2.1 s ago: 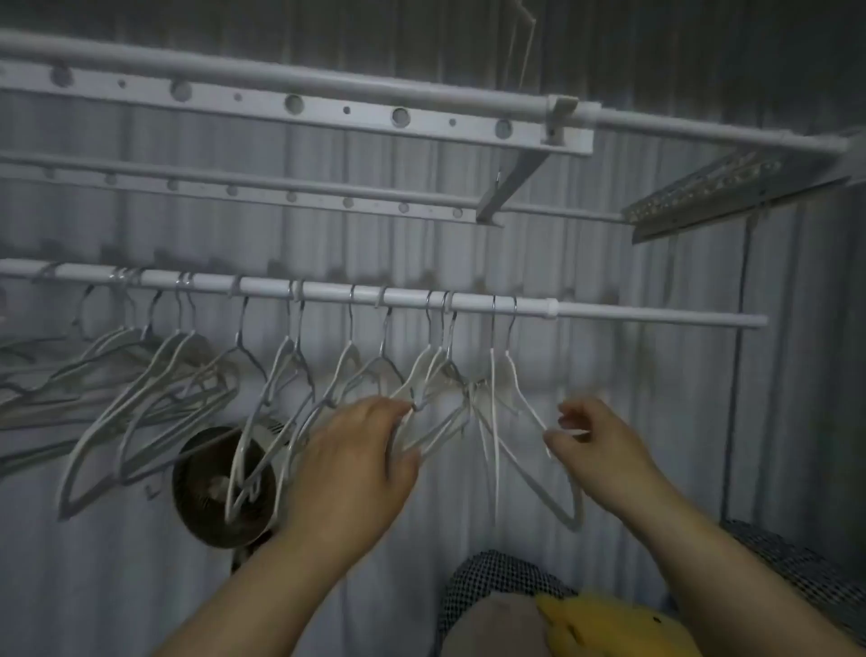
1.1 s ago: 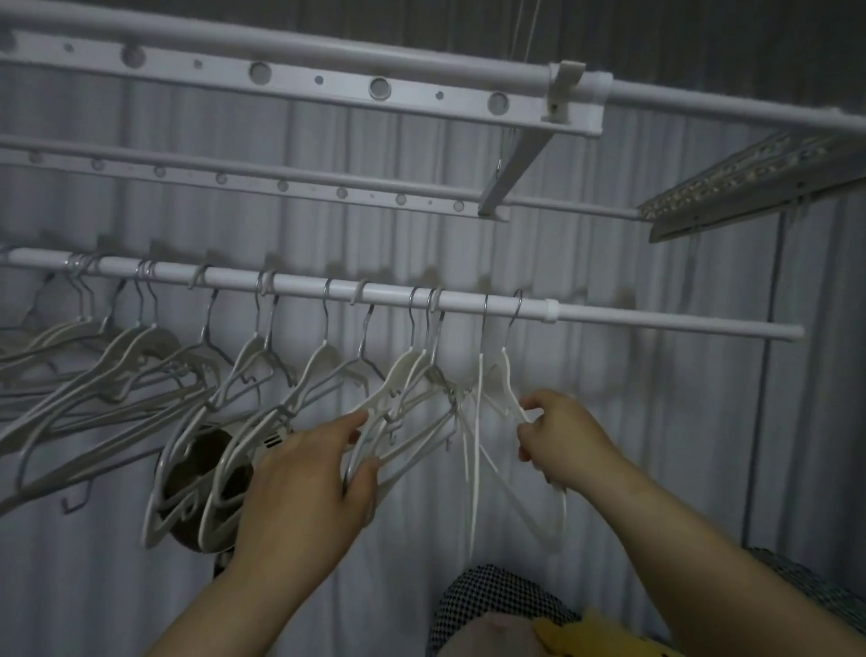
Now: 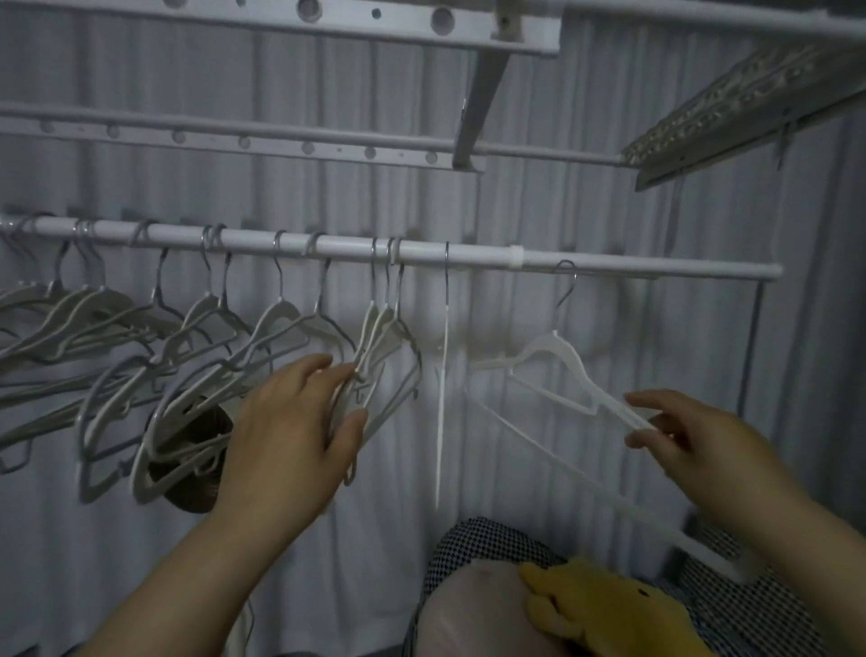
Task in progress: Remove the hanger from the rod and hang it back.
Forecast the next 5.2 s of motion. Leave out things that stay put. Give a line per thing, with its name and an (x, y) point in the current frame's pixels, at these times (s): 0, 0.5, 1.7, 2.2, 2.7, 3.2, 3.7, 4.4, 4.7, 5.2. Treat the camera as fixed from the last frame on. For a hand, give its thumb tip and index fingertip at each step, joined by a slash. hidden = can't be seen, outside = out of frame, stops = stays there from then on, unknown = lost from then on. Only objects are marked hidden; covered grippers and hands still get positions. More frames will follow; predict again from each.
white hanger with metal hook: (582, 423) (649, 471) (474, 407) (477, 346) (485, 376) (477, 366) (455, 402) (508, 368) (509, 374) (505, 399)
white hanger with metal hook: (442, 400) (442, 400) (442, 400) (442, 400) (442, 400) (442, 400) (417, 384) (430, 365) (426, 341) (375, 428)
left hand: (363, 410)/(347, 386) (558, 405)/(552, 343) (449, 369)/(458, 384) (456, 324)/(451, 346) (449, 360)/(447, 358) (426, 314)/(425, 320) (397, 397)/(407, 394) (396, 356)/(399, 383) (383, 346)/(387, 377) (285, 453)/(312, 487)
right hand: (631, 417)/(611, 382) outside/(777, 473) (536, 294)/(533, 243) (539, 293)/(529, 245) (537, 298)/(527, 244) (537, 298)/(535, 249) (442, 348)/(473, 302) (496, 365)/(494, 327) (494, 370)/(486, 338) (473, 357)/(482, 321)

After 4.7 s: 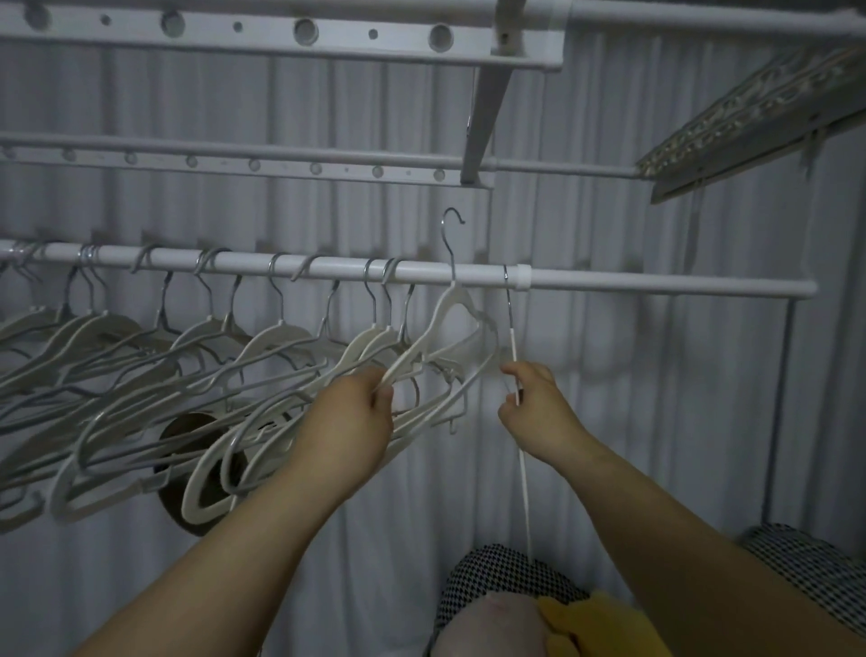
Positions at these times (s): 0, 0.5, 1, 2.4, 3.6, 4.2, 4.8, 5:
white hanger with metal hook: (518, 404) (513, 433) (489, 419) (489, 419) (517, 416) (523, 409) (535, 406) (538, 407)
white hanger with metal hook: (426, 373) (365, 477) outside hidden (423, 440) (434, 388) (461, 429) (472, 431)
left hand: (383, 376)/(385, 411) (272, 496)/(297, 536) outside outside (421, 393)/(434, 387) (441, 347)/(451, 349) (454, 380)/(464, 381) (475, 380)/(476, 380)
right hand: (502, 399)/(495, 364) (479, 386)/(489, 347) (314, 497)/(298, 457) (214, 644)/outside (520, 408)/(500, 382) (529, 405)/(517, 372) (533, 410)/(526, 368) (539, 412)/(532, 371)

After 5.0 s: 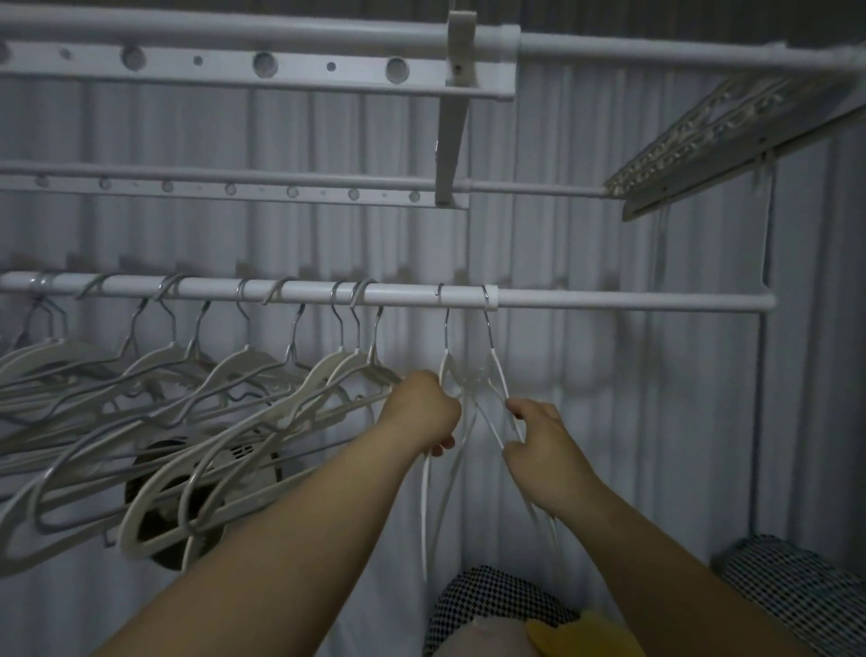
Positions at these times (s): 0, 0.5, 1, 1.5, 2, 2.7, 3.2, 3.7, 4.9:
white hanger with metal hook: (507, 427) (500, 431) (493, 389) stops
thin gray hanger: (325, 427) (329, 438) (334, 450) (353, 445) (425, 442) (448, 450) (448, 446) (440, 450) (329, 489)
white hanger with metal hook: (314, 404) (314, 404) (314, 404) (303, 441) (320, 427) (308, 417) (300, 415) (244, 488) hidden
white hanger with metal hook: (291, 404) (296, 421) (300, 437) (317, 433) (336, 406) (309, 396) stops
left hand: (444, 401)/(447, 401) (393, 362)/(387, 347) (287, 432)/(293, 439) (285, 455)/(289, 416) (277, 423)/(298, 385) (261, 409)/(267, 408) (266, 386)/(241, 406) (150, 499)/(124, 547) outside
right hand: (509, 432)/(502, 390) (479, 405)/(491, 371) (308, 378)/(348, 349) (323, 413)/(342, 375) (409, 409)/(413, 372) (438, 411)/(430, 384) (443, 408)/(434, 387) (390, 422)/(406, 370) outside

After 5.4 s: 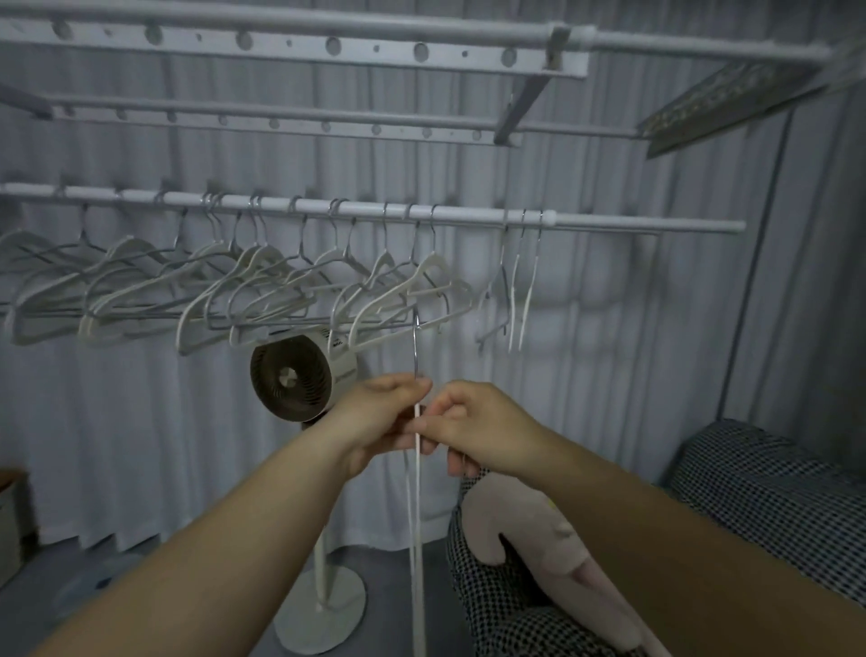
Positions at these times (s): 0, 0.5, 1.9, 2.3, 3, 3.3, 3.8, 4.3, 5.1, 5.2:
thin gray hanger: (495, 305) (495, 305) (504, 303) (504, 296) (506, 300) (505, 300) (489, 315) (502, 315) (514, 323) (515, 320)
white hanger with metal hook: (417, 488) (409, 391) (447, 330) (449, 313) (446, 325) (457, 321) (460, 317) (492, 316) (503, 315) (502, 316)
white hanger with metal hook: (410, 301) (410, 301) (410, 301) (410, 301) (410, 301) (410, 301) (411, 300) (416, 306) (416, 287) (411, 281)
left hand: (430, 377)/(439, 381) (438, 311)/(441, 317) (469, 273)/(471, 283) (464, 258)/(467, 265) (462, 263)/(461, 261) (469, 264)/(453, 258) (416, 295)/(402, 275) (398, 301)/(399, 316) (394, 284)/(396, 299) (389, 284)/(390, 298)
right hand: (407, 418)/(424, 425) (489, 287)/(468, 261) (486, 293)/(486, 276) (493, 302)/(491, 278) (508, 307)/(495, 280) (502, 301)/(491, 272) (443, 286)/(447, 264) (482, 300)/(467, 279) (495, 300)/(480, 284) (493, 301)/(479, 286)

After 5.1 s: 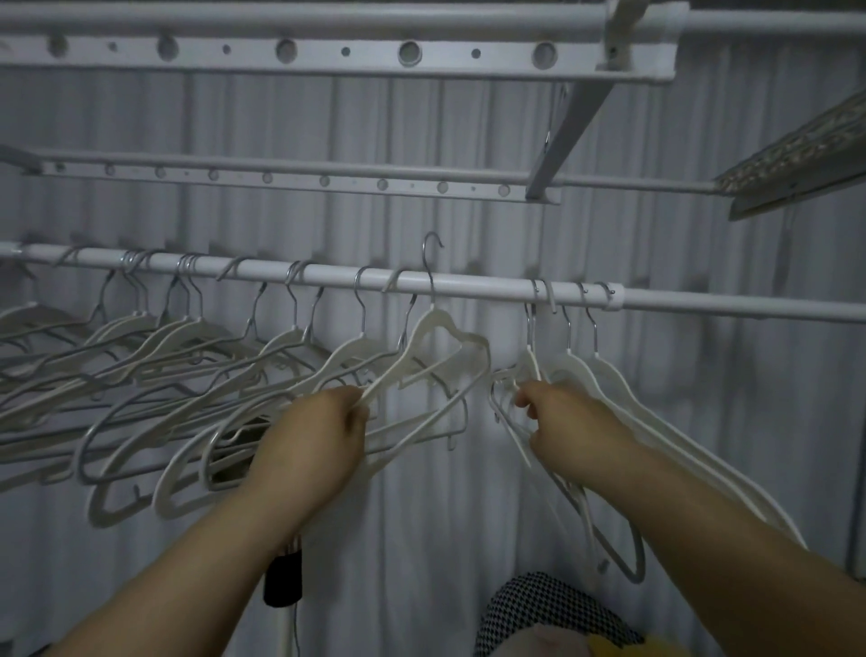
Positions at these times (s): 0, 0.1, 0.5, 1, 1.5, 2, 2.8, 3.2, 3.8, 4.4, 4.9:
thin gray hanger: (568, 467) (570, 462) (556, 451) (560, 442) stops
white hanger with metal hook: (548, 447) (546, 449) (548, 458) (532, 447) (532, 447) (532, 447) (532, 447) (532, 447) (529, 451) (547, 440) (551, 433)
white hanger with metal hook: (413, 386) (406, 379) (347, 503) outside outside outside outside outside outside (467, 648) (502, 487)
left hand: (361, 394)/(362, 420) (348, 397)/(350, 420) (204, 516)/(236, 535) unknown
right hand: (534, 424)/(509, 392) (531, 426)/(508, 395) (480, 405)/(483, 375) (214, 604)/(185, 594) outside outside outside (400, 538)/(435, 415) (507, 415)/(492, 396) (577, 457)/(565, 390) (618, 454)/(583, 408)

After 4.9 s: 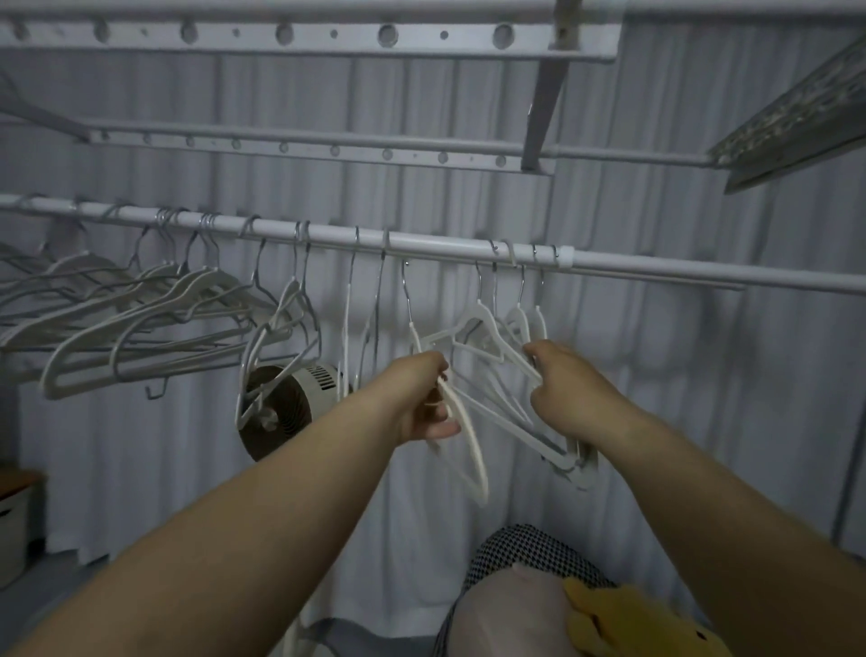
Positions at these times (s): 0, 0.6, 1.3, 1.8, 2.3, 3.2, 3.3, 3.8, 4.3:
white hanger with metal hook: (494, 373) (494, 371) (496, 379) (495, 371) (472, 365) stops
white hanger with metal hook: (447, 413) (440, 358) (442, 392) (473, 368) stops
thin gray hanger: (371, 350) (371, 350) (371, 350) (371, 350) (371, 350) (350, 367) (364, 370) (401, 374) (330, 359)
white hanger with metal hook: (345, 350) (345, 350) (345, 350) (345, 350) (345, 350) (304, 354) (305, 356) (318, 326) (229, 338)
left hand: (446, 370)/(450, 381) (450, 315)/(451, 327) (460, 330)/(467, 351) (409, 324)/(405, 317) (294, 320)/(298, 293) (279, 359)/(296, 341) (278, 359)/(288, 362) (295, 331)/(297, 335) (165, 378)/(176, 396)
right hand: (534, 385)/(516, 349) (531, 382)/(509, 344) (508, 382)/(493, 342) (514, 352)/(502, 330) (386, 312)/(387, 291) (327, 350)/(362, 324) (343, 352)/(369, 325) (394, 348)/(409, 320) (311, 299)/(321, 272)

